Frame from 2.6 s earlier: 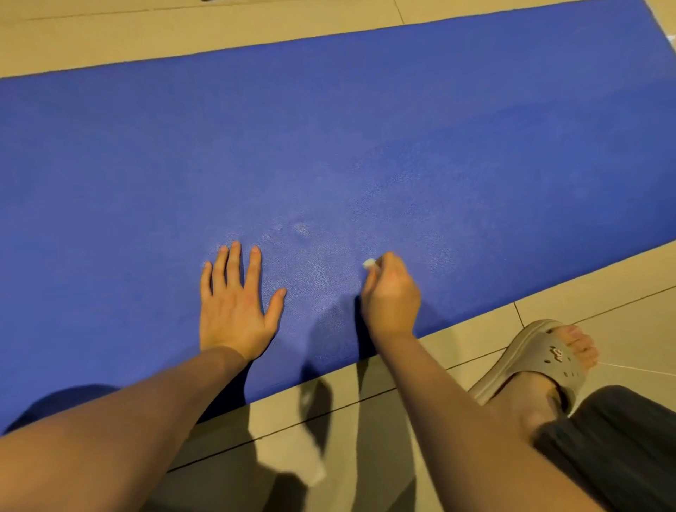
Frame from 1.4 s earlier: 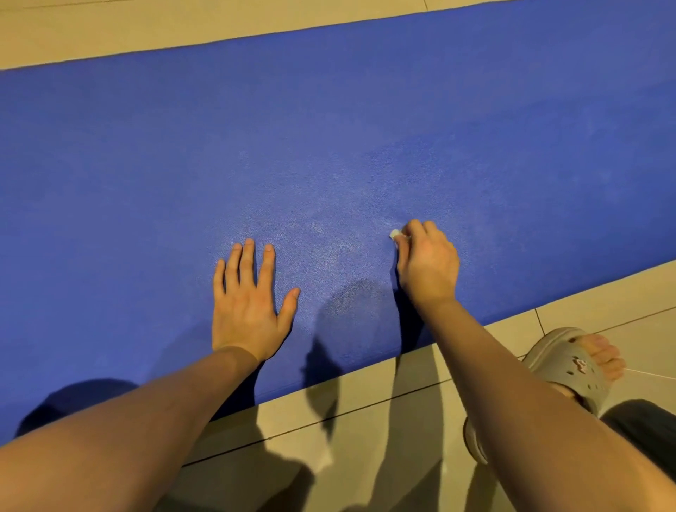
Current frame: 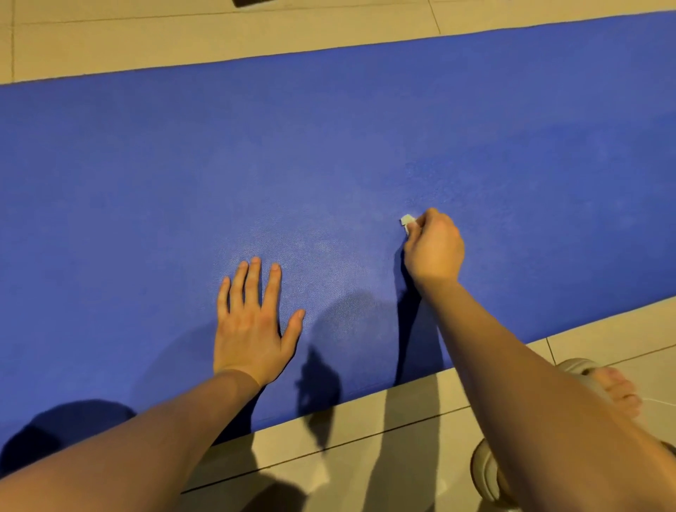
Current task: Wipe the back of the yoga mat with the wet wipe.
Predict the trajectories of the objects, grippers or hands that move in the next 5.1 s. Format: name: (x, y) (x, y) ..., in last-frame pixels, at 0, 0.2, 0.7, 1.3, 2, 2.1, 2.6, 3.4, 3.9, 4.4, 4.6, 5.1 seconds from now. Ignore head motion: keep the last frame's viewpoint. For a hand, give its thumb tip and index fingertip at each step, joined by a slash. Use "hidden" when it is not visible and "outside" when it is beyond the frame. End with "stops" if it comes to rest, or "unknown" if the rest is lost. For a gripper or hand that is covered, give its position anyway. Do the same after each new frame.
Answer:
crumpled white wet wipe: (409, 222) (340, 235) (396, 211) (399, 194) (400, 183) (377, 181) (368, 186) (318, 190) (275, 199) (241, 202) (260, 199) (241, 211)
right hand: (413, 217)/(420, 233) (347, 234)/(352, 243) (403, 212)/(405, 220) (414, 199)/(409, 208) (414, 197)/(409, 194) (386, 201)/(384, 189) (385, 194)/(376, 192) (319, 183)/(331, 191) (283, 204)/(288, 205) (236, 207)/(248, 208) (270, 201)/(273, 206) (257, 228)/(251, 212)

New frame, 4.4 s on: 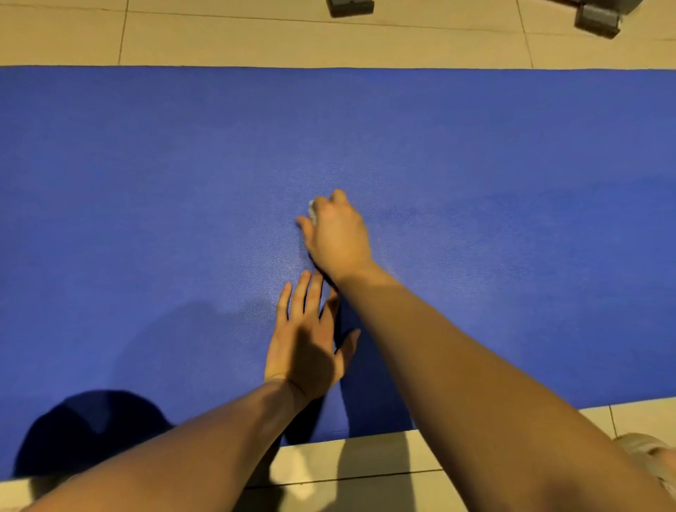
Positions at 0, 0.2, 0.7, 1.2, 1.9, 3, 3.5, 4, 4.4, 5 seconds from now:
crumpled white wet wipe: (313, 210) (331, 209) (312, 219) (384, 226) (377, 239) (419, 271) (355, 290) (293, 328) (391, 308) (405, 334)
left hand: (350, 325)/(328, 289) (351, 325)/(330, 280) (351, 325)/(329, 291) (351, 325)/(330, 280) (351, 325)/(330, 279) (284, 347)/(247, 285) (266, 417)/(236, 315) stops
right hand: (308, 214)/(318, 216) (341, 213)/(341, 218) (324, 238)/(320, 221) (393, 246)/(387, 238) (378, 259)/(379, 253) (432, 286)/(428, 294) (369, 296)/(365, 305) (297, 338)/(300, 333) (405, 311)/(403, 305) (410, 325)/(416, 333)

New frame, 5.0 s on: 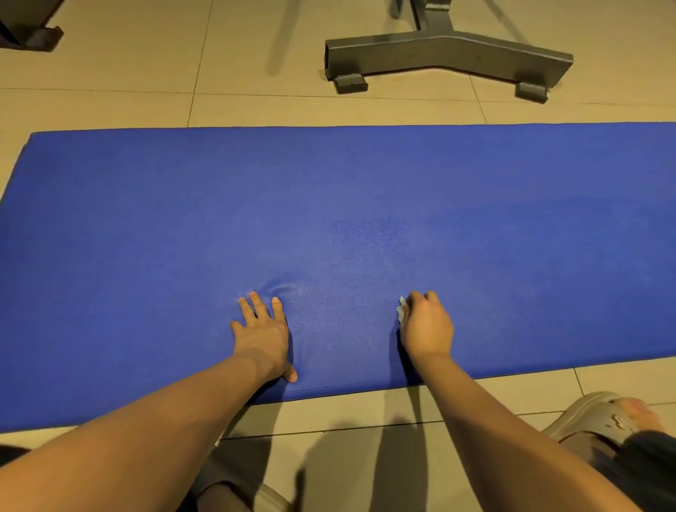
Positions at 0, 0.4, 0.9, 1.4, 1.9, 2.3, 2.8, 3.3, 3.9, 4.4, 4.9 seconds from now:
crumpled white wet wipe: (402, 310) (338, 330) (353, 336) (424, 348) (412, 355) (372, 370) (348, 390) (349, 374) (332, 375) (260, 403) (300, 386)
left hand: (296, 377)/(271, 297) (296, 377)/(271, 296) (295, 377)/(271, 295) (297, 378)/(271, 295) (298, 378)/(271, 295) (297, 378)/(272, 295) (298, 373)/(268, 307) (257, 404)/(237, 357) (246, 425)/(238, 350) (219, 380)/(200, 322) (221, 381)/(195, 313)
right hand: (406, 302)/(411, 310) (341, 331)/(345, 335) (358, 342)/(357, 341) (429, 347)/(432, 354) (417, 361)/(420, 360) (376, 370)/(378, 370) (352, 389)/(353, 390) (359, 369)/(362, 376) (340, 378)/(339, 377) (269, 408)/(264, 406) (305, 389)/(300, 391)

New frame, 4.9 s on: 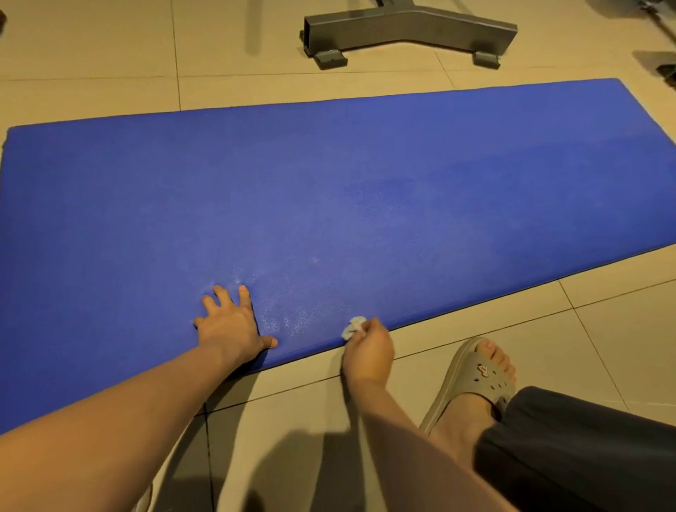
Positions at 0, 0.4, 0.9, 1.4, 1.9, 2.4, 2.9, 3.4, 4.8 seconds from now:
crumpled white wet wipe: (355, 328) (376, 308) (327, 302) (284, 307) (336, 275) (314, 290) (330, 270) (375, 253) (363, 237)
left hand: (282, 338)/(241, 283) (283, 337)/(242, 284) (280, 338)/(240, 283) (280, 338)/(240, 283) (276, 341)/(243, 284) (260, 329)/(248, 257) (259, 329)/(246, 259) (251, 287)/(238, 264) (226, 287)/(229, 209)
right hand: (361, 330)/(356, 333) (386, 311)/(385, 313) (335, 310)/(336, 304) (286, 306)/(293, 305) (338, 272)/(344, 280) (327, 290)/(323, 289) (332, 267)/(336, 277) (377, 256)/(385, 254) (369, 236)/(368, 242)

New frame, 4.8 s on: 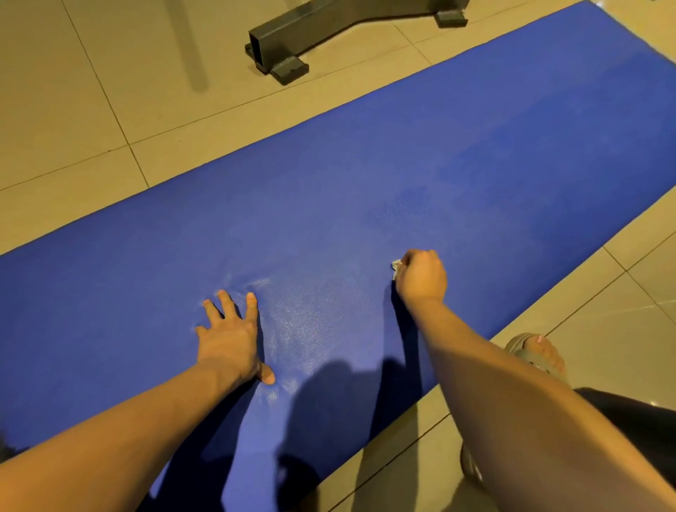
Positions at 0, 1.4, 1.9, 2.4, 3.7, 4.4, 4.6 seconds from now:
crumpled white wet wipe: (397, 268) (382, 243) (355, 249) (286, 288) (314, 244) (301, 249) (273, 276)
left hand: (279, 380)/(249, 289) (268, 352)/(257, 265) stops
right hand: (403, 266)/(404, 273) (386, 242)/(387, 248) (364, 253)/(362, 255) (289, 291)/(294, 289) (324, 259)/(317, 250) (297, 275)/(305, 249) (287, 296)/(279, 270)

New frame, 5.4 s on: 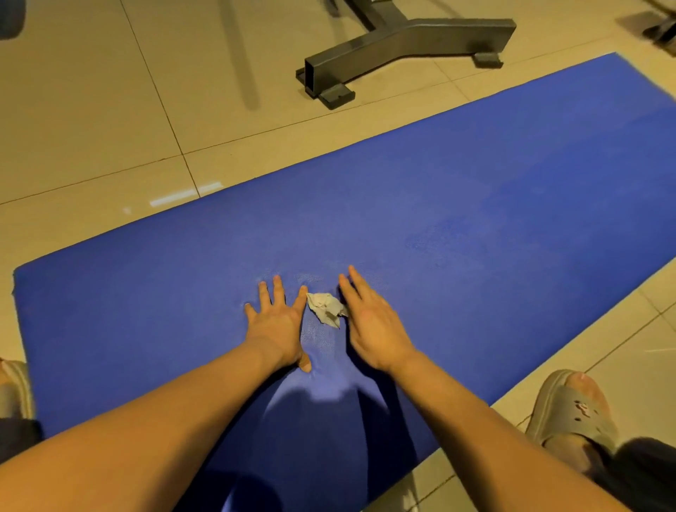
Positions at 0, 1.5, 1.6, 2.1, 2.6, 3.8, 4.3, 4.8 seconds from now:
crumpled white wet wipe: (326, 308) (263, 337) (265, 333) (309, 321) (360, 311) (266, 381) (374, 350) (312, 373)
left hand: (313, 367)/(301, 282) (260, 340)/(254, 343) (262, 339)/(257, 342) (308, 332)/(306, 331) (351, 306)/(356, 308) (257, 393)/(253, 393) (364, 345)/(368, 349) (307, 384)/(304, 382)
right hand: (354, 313)/(346, 274) (388, 375)/(406, 318) (394, 370)/(406, 318) (397, 370)/(407, 321) (398, 363)/(408, 319) (390, 375)/(413, 335) (382, 443)/(450, 376) (380, 442)/(450, 375)

